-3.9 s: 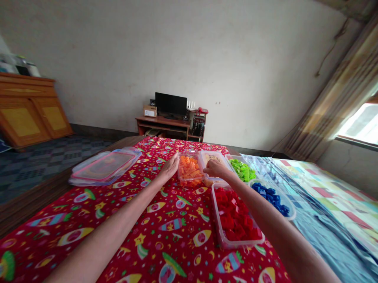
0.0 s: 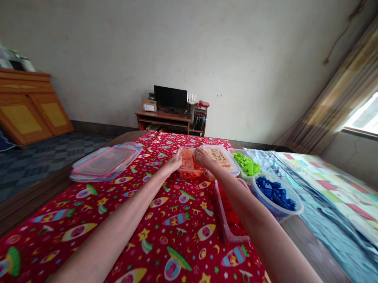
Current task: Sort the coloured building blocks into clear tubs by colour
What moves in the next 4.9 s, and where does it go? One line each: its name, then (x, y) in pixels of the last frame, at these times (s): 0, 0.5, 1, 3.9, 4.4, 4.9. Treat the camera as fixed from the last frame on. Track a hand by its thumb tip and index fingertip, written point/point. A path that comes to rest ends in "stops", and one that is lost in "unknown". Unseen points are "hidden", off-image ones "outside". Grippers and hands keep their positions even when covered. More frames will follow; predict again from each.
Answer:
pink-rimmed rectangular lid: (106, 161) (106, 161) (106, 161) (106, 161) (97, 163) hidden
left hand: (184, 156)/(182, 147) (183, 161)/(177, 154) (189, 180)/(187, 158) (125, 158)/(118, 149) (92, 166)/(83, 170) (111, 154)/(106, 151)
right hand: (195, 158)/(195, 159) (194, 157)/(194, 157) (212, 155)/(209, 154) (236, 166)/(230, 160) (230, 177)/(223, 172) (220, 184)/(212, 176)

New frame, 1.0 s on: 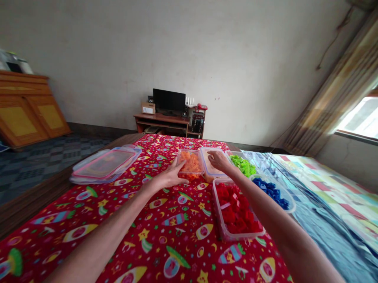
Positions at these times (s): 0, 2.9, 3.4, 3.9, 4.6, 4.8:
pink-rimmed rectangular lid: (106, 163) (106, 163) (101, 166) (96, 163) (259, 204) (266, 193)
left hand: (187, 181)/(186, 160) (125, 160)/(118, 152) (92, 169)/(83, 172) (112, 156)/(107, 154) (224, 207)/(222, 209) (218, 198)/(212, 206)
right hand: (210, 157)/(207, 156) (232, 167)/(227, 162) (227, 178)/(220, 174) (216, 184)/(209, 178) (274, 194)/(266, 186) (289, 191)/(283, 190)

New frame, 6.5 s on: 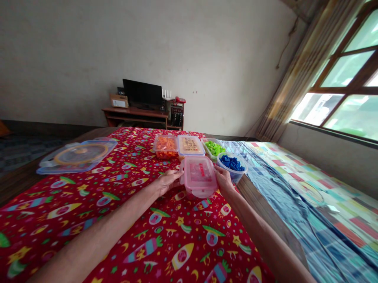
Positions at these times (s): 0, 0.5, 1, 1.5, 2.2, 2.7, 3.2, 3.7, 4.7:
left hand: (187, 172)/(187, 173) (187, 174)/(187, 176) (189, 174)/(188, 176) (189, 174)/(188, 175) (193, 174)/(191, 172) (191, 165)/(189, 169) unknown
right hand: (210, 169)/(208, 170) (213, 171)/(209, 170) (208, 175)/(200, 172) (199, 183)/(192, 178) (199, 183)/(191, 177) (199, 183)/(193, 174) (199, 182)/(193, 174) (204, 180)/(197, 174) (205, 181)/(198, 175)

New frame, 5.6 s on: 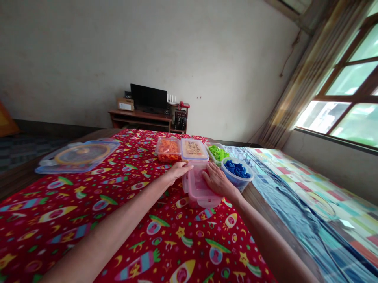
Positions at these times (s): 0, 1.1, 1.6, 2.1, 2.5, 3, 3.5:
round yellow-rimmed lid: (81, 154) (81, 154) (81, 154) (81, 155) (86, 156) (122, 133) (213, 155)
left hand: (196, 166)/(193, 169) (196, 173)/(191, 168) (155, 158)/(159, 155) (86, 166)/(88, 164) (86, 157)/(83, 158) (98, 123)/(99, 126) unknown
right hand: (204, 174)/(202, 167) (205, 184)/(204, 172) (208, 178)/(204, 174) (173, 170)/(173, 181) (174, 175)/(174, 184) (182, 161)/(180, 154) (229, 143)/(226, 153)

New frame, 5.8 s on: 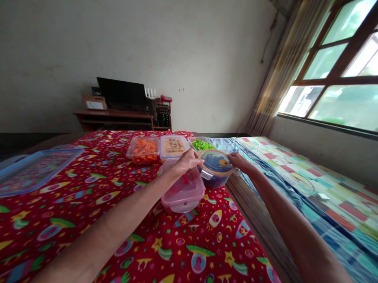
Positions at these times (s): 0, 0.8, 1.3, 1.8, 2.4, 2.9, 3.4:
left hand: (202, 162)/(197, 157) (185, 204)/(198, 190) (196, 206)/(201, 187) (196, 162)/(198, 165) (204, 157)/(199, 164) unknown

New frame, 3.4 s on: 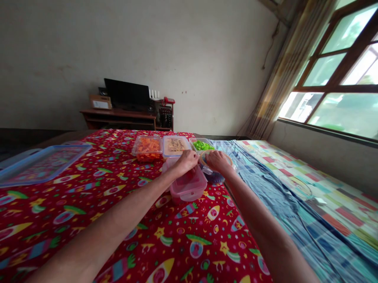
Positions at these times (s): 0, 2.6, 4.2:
blue-rimmed rectangular lid: (43, 164) (167, 119) (204, 144)
left hand: (199, 156)/(199, 162) (159, 132)/(159, 136) (197, 157)/(200, 157)
right hand: (209, 158)/(209, 158) (184, 132)/(185, 135) unknown

